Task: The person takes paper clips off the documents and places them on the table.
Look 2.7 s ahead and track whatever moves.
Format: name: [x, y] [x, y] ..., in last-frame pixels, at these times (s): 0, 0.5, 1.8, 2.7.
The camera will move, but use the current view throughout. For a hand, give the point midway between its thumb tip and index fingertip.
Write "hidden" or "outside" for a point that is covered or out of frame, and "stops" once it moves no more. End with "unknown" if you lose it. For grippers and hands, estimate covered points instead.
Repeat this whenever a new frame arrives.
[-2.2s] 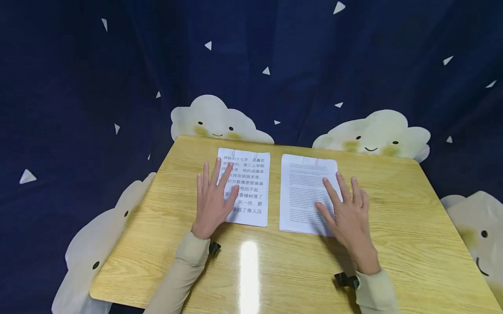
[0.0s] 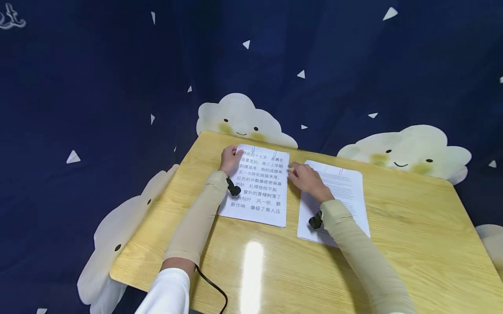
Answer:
paper stack with large Chinese text: [256, 185] [260, 190] [266, 196] [265, 195]
blue paper clip: [253, 150] [253, 150] [264, 153] [265, 152]
left hand: [243, 153] [247, 153] [255, 153] [255, 153]
right hand: [289, 169] [287, 150] [266, 149] [267, 149]

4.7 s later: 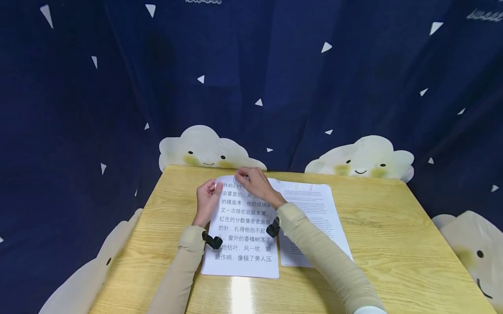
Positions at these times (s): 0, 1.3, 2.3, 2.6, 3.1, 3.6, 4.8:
blue paper clip: [235, 180] [234, 179] [235, 177] [236, 176] [241, 174] [250, 175] [265, 176]
right hand: [237, 177] [235, 176] [237, 175] [237, 174] [243, 171] [251, 171] [265, 170]

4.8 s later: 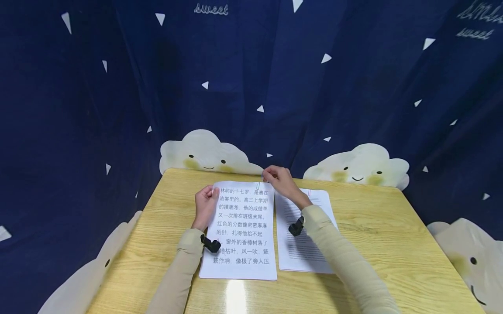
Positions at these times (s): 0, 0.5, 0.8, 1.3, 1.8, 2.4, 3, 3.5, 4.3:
blue paper clip: [265, 180] [279, 179] [289, 180] [307, 180] [320, 184] [331, 196] hidden hidden hidden
right hand: [265, 174] [281, 174] [292, 173] [308, 174] [323, 179] [334, 190] [341, 196] stops

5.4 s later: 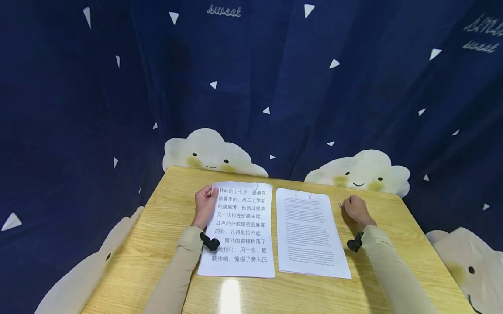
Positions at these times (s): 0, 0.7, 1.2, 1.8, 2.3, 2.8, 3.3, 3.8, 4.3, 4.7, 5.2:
right hand: [348, 203] [342, 194] [333, 190] [314, 182] [295, 181] [279, 180] [268, 183] [262, 184] stops

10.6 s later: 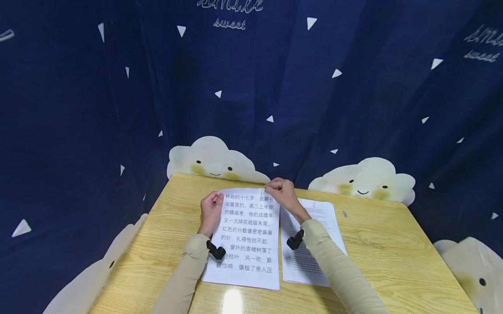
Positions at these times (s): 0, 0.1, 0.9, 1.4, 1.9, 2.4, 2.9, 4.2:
green paper clip: [263, 192] [263, 192] [263, 192] [261, 194] [261, 194] [261, 192] [276, 190] [337, 202]
right hand: [268, 190] [268, 190] [270, 185] [266, 191] [267, 192] [268, 189] [278, 186] [340, 197]

